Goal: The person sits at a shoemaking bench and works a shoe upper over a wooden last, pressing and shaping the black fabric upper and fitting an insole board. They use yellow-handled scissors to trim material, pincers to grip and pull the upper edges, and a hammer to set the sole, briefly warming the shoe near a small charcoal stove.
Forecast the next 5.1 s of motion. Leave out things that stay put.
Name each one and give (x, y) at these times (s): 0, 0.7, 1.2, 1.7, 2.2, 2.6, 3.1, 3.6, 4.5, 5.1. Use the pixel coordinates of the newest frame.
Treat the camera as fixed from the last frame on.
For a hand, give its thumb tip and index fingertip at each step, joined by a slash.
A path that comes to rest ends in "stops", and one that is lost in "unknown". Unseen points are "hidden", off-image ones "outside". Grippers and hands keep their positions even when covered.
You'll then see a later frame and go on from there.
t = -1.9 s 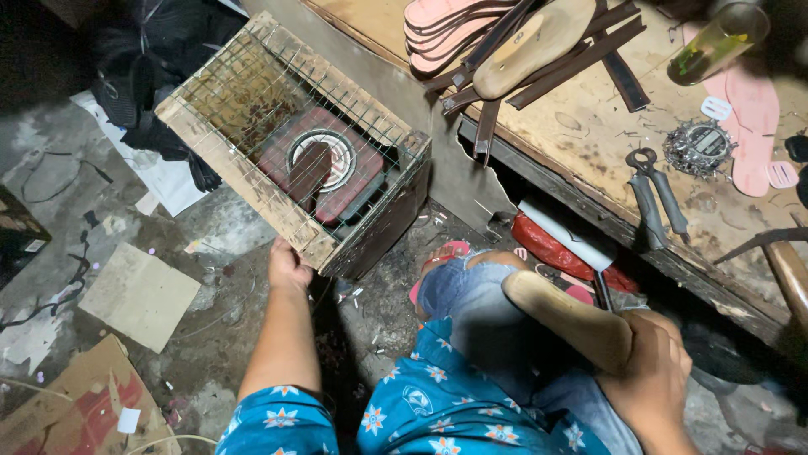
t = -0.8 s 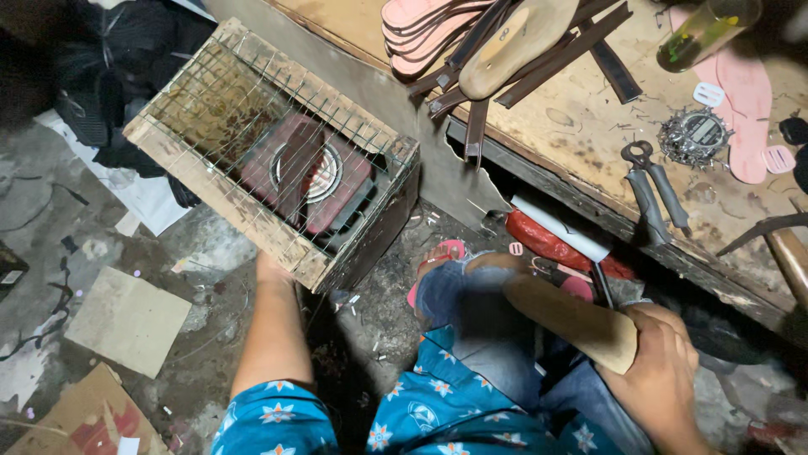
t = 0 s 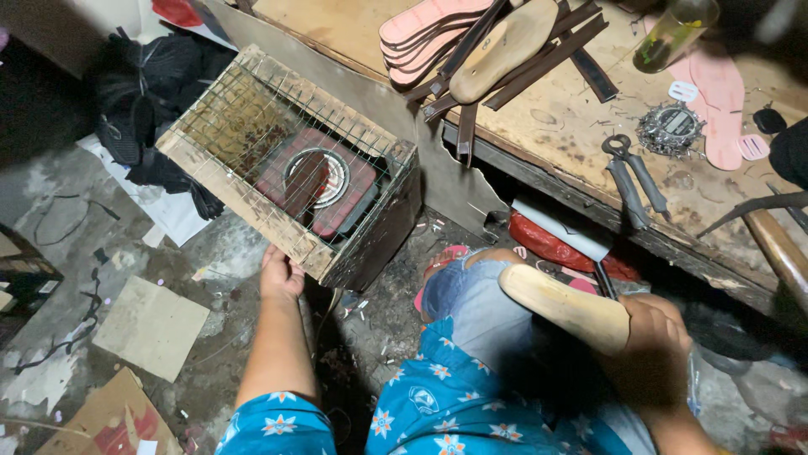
wooden shoe last: (566, 307) (628, 324) (711, 332) (629, 325) (608, 319) (617, 324) (642, 282) (661, 296) (661, 334) (624, 314)
pink insole with brown backing: (303, 192) (437, 190) (699, 363) (644, 313) (622, 306) (623, 308) (657, 311) (677, 325) (675, 319) (649, 303)
left hand: (285, 234)/(280, 225) (423, 273)/(413, 259) (621, 320)/(640, 315) (601, 323)/(604, 273) (578, 317)/(590, 273) (591, 303)/(587, 271) (574, 296)/(575, 274) (582, 313)/(576, 282) (628, 291)/(621, 282) (613, 312)/(613, 272)
right hand: (592, 323)/(619, 301) (714, 340)/(679, 314) (751, 352)/(728, 321) (633, 344)/(631, 292) (610, 334)/(612, 284) (609, 334)/(614, 284) (756, 329)/(764, 314) (788, 354)/(803, 336) (747, 343)/(755, 327) (635, 329)/(642, 288)

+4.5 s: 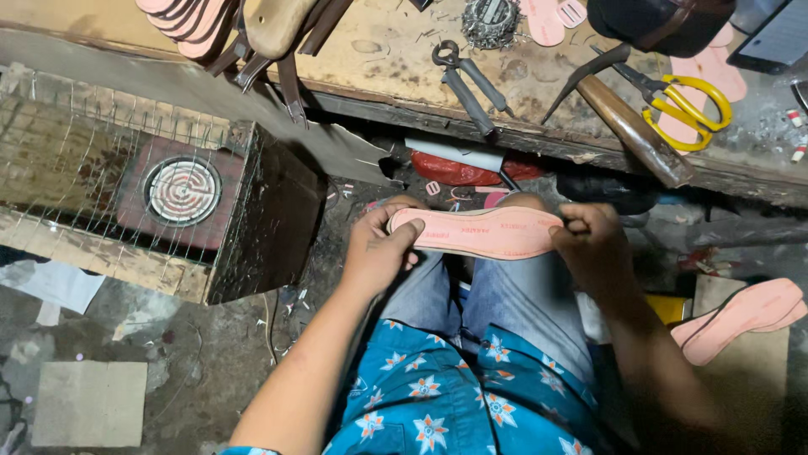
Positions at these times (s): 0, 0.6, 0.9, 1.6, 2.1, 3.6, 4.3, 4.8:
wooden shoe last: (470, 253) (416, 251) (410, 251) (413, 247) (419, 189) (429, 219) (419, 216) hidden
pink insole with brown backing: (477, 233) (434, 230) (428, 231) (436, 226) (429, 211) (449, 237) (436, 237) (445, 232)
left hand: (419, 223)/(418, 214) (399, 254)/(393, 210) (394, 256)/(390, 213) (402, 257)/(398, 209) (385, 238)/(384, 194) (376, 269)/(375, 223) (365, 263)/(367, 222) (365, 264)/(367, 231)
right hand: (547, 231)/(554, 212) (432, 261)/(430, 215) (423, 263)/(421, 217) (424, 260)/(425, 212) (402, 132)/(410, 113) (361, 240)/(362, 234) (345, 239)/(346, 235) (337, 245)/(337, 238)

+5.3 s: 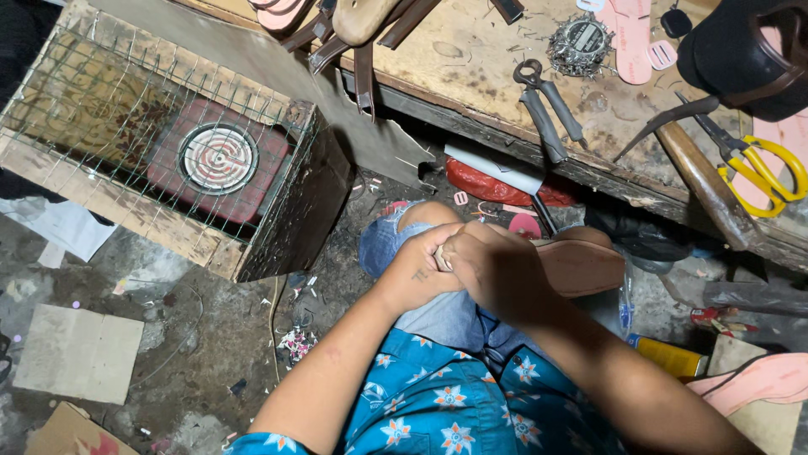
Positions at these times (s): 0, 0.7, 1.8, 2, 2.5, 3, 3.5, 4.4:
wooden shoe last: hidden (534, 292) (488, 276) (495, 274) (503, 278) (580, 298) (704, 363) (691, 427)
pink insole with brown backing: (568, 265) (546, 268) (539, 265) (546, 256) (557, 263) (587, 269) (714, 250) (701, 315)
wooden-handled hammer: (694, 171) (696, 166) (522, 283) (548, 294) (520, 274) (749, 226) (798, 185) (798, 201)
left hand: (471, 283)/(479, 240) (483, 287)/(486, 239) (471, 277)/(480, 232) (473, 276)/(479, 231) (482, 280)/(489, 236) (550, 294)/(564, 237) (734, 406)/(726, 324) (638, 331)/(709, 369)
right hand: (452, 258)/(450, 252) (688, 202)/(729, 171) (525, 320)/(538, 276) (521, 316)/(531, 281) (532, 312)/(546, 274) (781, 279)/outside outside (785, 378)/(772, 335)

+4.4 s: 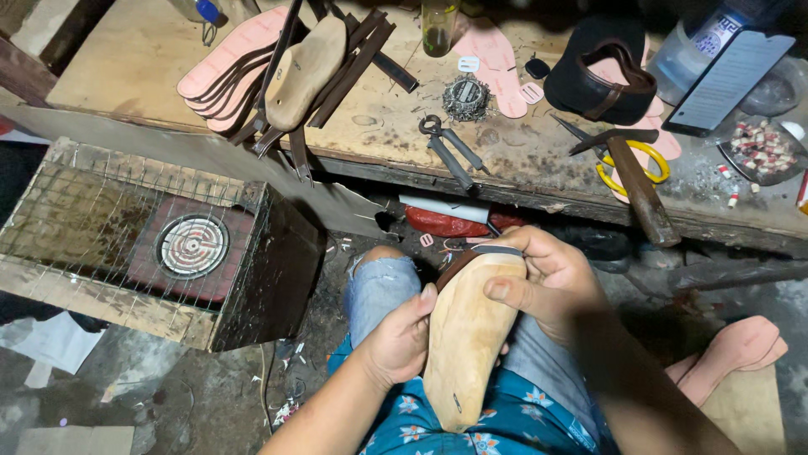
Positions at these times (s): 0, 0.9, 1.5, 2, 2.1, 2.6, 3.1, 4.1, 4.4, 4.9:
wooden shoe last: (468, 335) (445, 291) (397, 341) (419, 345) (433, 349) (480, 292) hidden hidden hidden hidden
pink insole with brown backing: (460, 260) (424, 281) (402, 294) (434, 308) (447, 312) (482, 269) (473, 257) (484, 218) (484, 209) (482, 208)
left hand: (428, 280)/(496, 301) (427, 259)/(455, 259) (404, 333)/(403, 300) (423, 346)/(437, 295) (435, 355)/(460, 305) (482, 294)/(481, 242) (492, 288)/(493, 256) (491, 248)/(492, 216) (492, 237)/(493, 206) (491, 236)/(493, 204)
right hand: (496, 284)/(491, 261) (466, 205)/(461, 209) (434, 328)/(418, 289) (468, 342)/(455, 312) (488, 339)/(474, 312) (526, 295)/(523, 272) (522, 287)/(524, 261) (487, 93)/(489, 87) (483, 85)/(488, 84) (486, 82)/(486, 77)

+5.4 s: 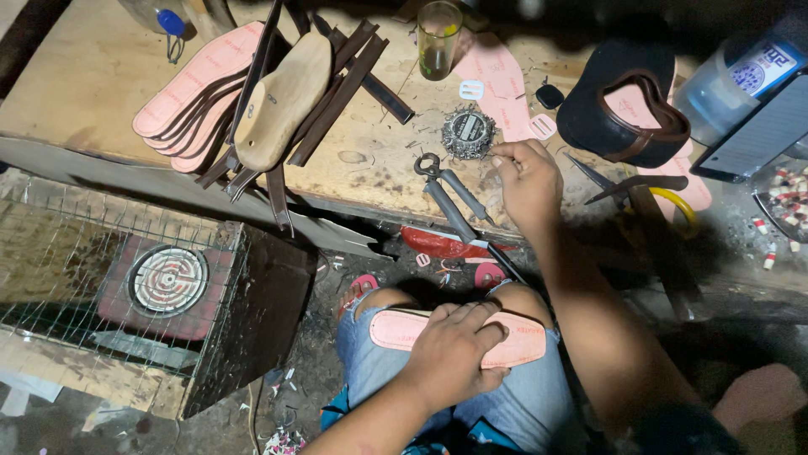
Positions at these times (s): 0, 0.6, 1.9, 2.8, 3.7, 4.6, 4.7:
pink insole with brown backing: (486, 334) (482, 338) (506, 369) (521, 390) (514, 373) (446, 382) (450, 383)
left hand: (501, 379)/(502, 334) (498, 384)/(500, 339) (513, 407)/(514, 363) (528, 422)/(531, 379) (522, 402)/(523, 363) (533, 425)/(530, 384) (535, 426)/(531, 385)
right hand: (499, 161)/(496, 152) (494, 168)/(498, 151) (546, 200)/(544, 190) (550, 385)/(548, 381) (536, 372)/(538, 369) (600, 358)/(613, 349) (651, 331)/(679, 320)

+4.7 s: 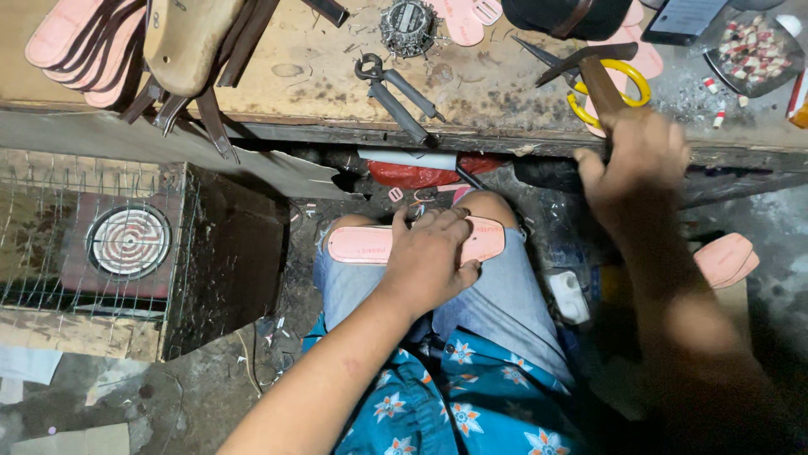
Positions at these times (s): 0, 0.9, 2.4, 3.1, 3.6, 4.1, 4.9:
wooden shoe last: hidden hidden hidden (272, 348) (231, 392) (238, 383) (265, 390)
pink insole with brown backing: (385, 244) (393, 242) (398, 244) (216, 257) (189, 280) (197, 280) (234, 285)
wooden-handled hammer: (607, 101) (558, 271) (587, 176) (518, 142) (524, 148) stops
yellow-handled scissors: (588, 80) (588, 80) (588, 80) (588, 80) (582, 86) (620, 98) (608, 106)
left hand: (473, 270)/(465, 232) (483, 267)/(479, 222) (476, 283)/(495, 222) (250, 294)/(266, 249) (217, 322)/(248, 281) (215, 317)/(239, 273) (253, 325)/(267, 277)
right hand: (580, 160)/(604, 138) (548, 300)/(559, 276) (591, 225)/(621, 184) (515, 182)/(538, 146) (584, 128)/(604, 108) (609, 131)/(627, 134) (568, 185)/(560, 155)

